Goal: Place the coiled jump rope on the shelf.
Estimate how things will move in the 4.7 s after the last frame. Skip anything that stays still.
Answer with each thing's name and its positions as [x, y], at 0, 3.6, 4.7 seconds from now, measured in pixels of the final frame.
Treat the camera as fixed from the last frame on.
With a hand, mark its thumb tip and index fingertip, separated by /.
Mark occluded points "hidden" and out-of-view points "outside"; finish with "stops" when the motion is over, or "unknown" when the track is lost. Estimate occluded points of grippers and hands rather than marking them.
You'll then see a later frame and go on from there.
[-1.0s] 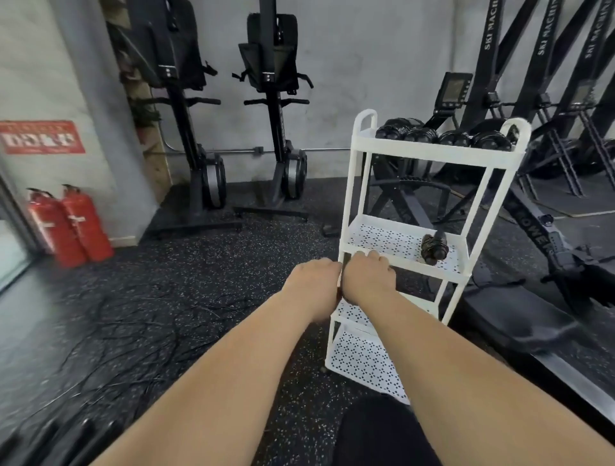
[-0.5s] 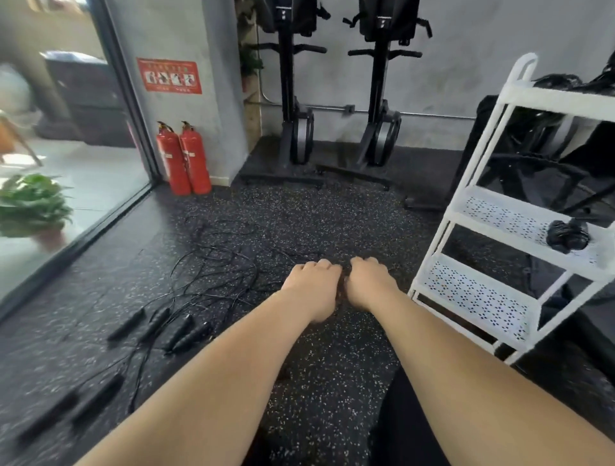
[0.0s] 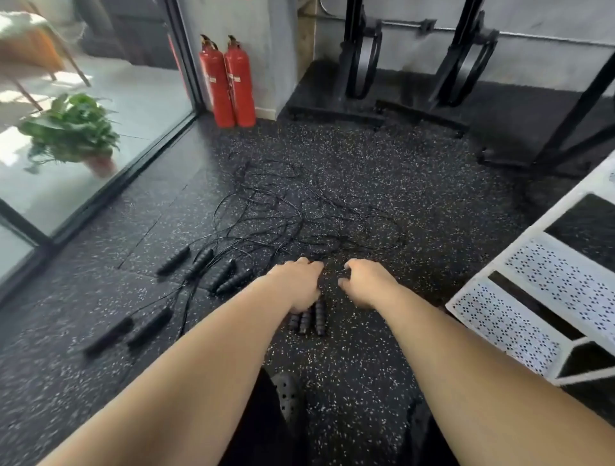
black jump rope with foam handles: [313, 317] [328, 313] [404, 280]
left hand: [317, 289]/[319, 259] [305, 323]/[309, 322] [428, 252]/[410, 268]
right hand: [339, 277]/[348, 269] [320, 322]/[342, 302] [383, 277]/[399, 257]

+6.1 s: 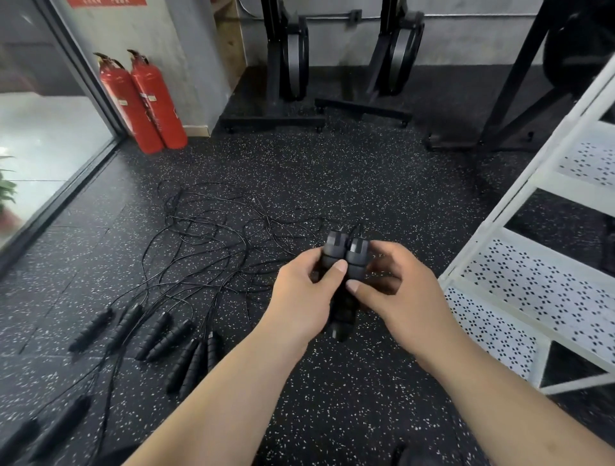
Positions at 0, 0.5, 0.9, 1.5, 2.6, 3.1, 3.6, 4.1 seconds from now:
black jump rope with foam handles: [343, 285] [327, 263] [308, 263] [304, 277] [210, 243] [276, 267] [311, 291] [285, 270]
left hand: [341, 261]/[345, 253] [338, 296]/[332, 233] [313, 287]/[298, 236] [306, 294]/[302, 250] [235, 233]/[238, 219] [296, 262]/[302, 241] [334, 288]/[346, 263] [307, 267]/[317, 239]
right hand: [350, 285]/[361, 242] [346, 274]/[338, 230] [350, 255]/[341, 220] [345, 260]/[327, 262] [352, 258]/[351, 280] [332, 279]/[337, 296] [331, 280]/[331, 289] [340, 273]/[343, 291]

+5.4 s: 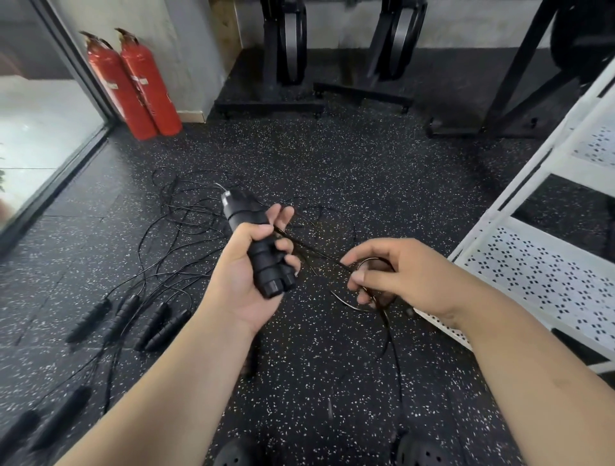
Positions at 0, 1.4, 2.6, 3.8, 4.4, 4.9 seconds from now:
black jump rope with foam handles: [258, 243] [182, 237] [298, 266] [316, 264] [289, 257] [307, 258]
left hand: [277, 231]/[284, 209] [196, 219]/[187, 207] [317, 258]/[327, 234] [325, 293]/[324, 268] [313, 234]/[305, 240] [307, 218]/[324, 248]
right hand: [359, 275]/[346, 261] [476, 219]/[455, 225] [338, 256]/[338, 274] [367, 236]/[359, 261] [323, 271]/[312, 253] [316, 272]/[325, 255]

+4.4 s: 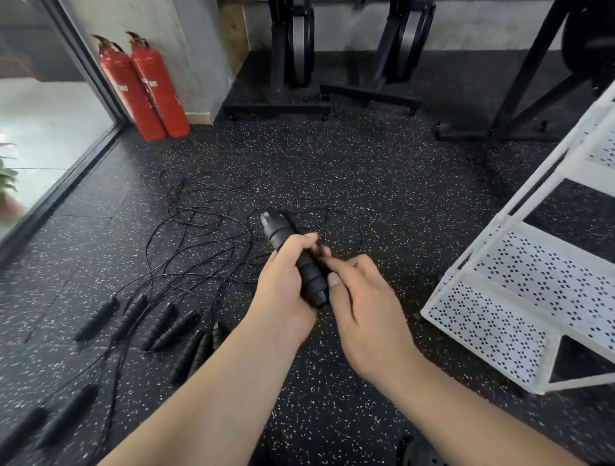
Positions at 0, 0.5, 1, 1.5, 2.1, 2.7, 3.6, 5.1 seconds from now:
black jump rope with foam handles: [298, 260] [316, 261] [348, 252] [344, 288] [338, 284] [327, 308] [303, 267] [341, 279]
left hand: [322, 238]/[314, 243] [317, 221]/[334, 252] [330, 230]/[349, 250] [353, 303]/[334, 243] [336, 297]/[322, 269] [317, 321]/[311, 293] [303, 281]/[284, 260] [342, 306]/[331, 264]
right hand: [332, 275]/[321, 256] [326, 276]/[334, 259] [354, 247]/[369, 266] [337, 272]/[354, 298] [365, 257]/[361, 316] [351, 294]/[349, 294] [324, 311]/[336, 333] [355, 266]/[352, 295]

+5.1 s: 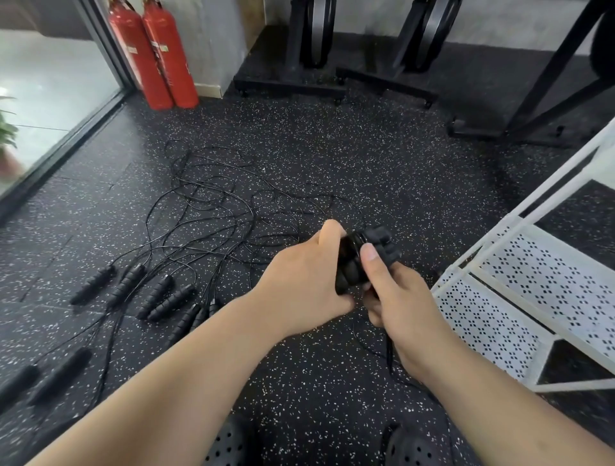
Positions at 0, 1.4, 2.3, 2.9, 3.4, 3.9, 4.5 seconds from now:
black jump rope with foam handles: [352, 261] [347, 309] [331, 254] [357, 312] [396, 312] [331, 253] [383, 324]
left hand: [349, 290]/[342, 246] [334, 318]/[332, 293] [330, 273]/[314, 238] [340, 322]/[344, 283] [377, 333]/[382, 277] [327, 270]/[310, 238] [363, 335]/[365, 287]
right hand: [368, 249]/[362, 279] [360, 288]/[369, 277] [342, 291]/[340, 320] [363, 290]/[368, 283] [388, 272]/[389, 283] [338, 305]/[344, 324] [371, 302]/[384, 287]

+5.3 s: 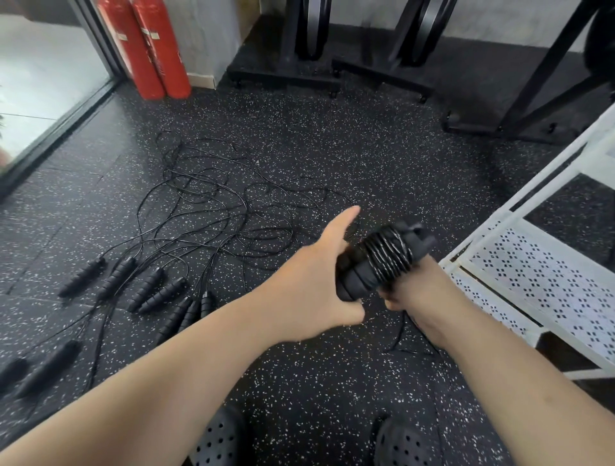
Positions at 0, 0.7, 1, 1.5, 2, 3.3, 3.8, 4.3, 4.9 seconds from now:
black jump rope with foam handles: [377, 259] [335, 266] [362, 307] [396, 308] [359, 241] [372, 329] [379, 301] [339, 261] [340, 273]
left hand: [352, 311]/[362, 210] [315, 289]/[324, 254] [329, 314]/[352, 281] [356, 312]/[384, 280] [341, 270]/[330, 230] [346, 320]/[362, 296] [344, 288]/[366, 248] [302, 222]/[322, 233] [336, 202]/[374, 246]
right hand: [385, 279]/[377, 282] [357, 275]/[351, 274] [364, 288]/[368, 278] [399, 267]/[394, 272] [361, 266]/[351, 298] [375, 294]/[387, 290] [370, 267]/[382, 269] [353, 238]/[367, 244] [360, 238]/[355, 233]

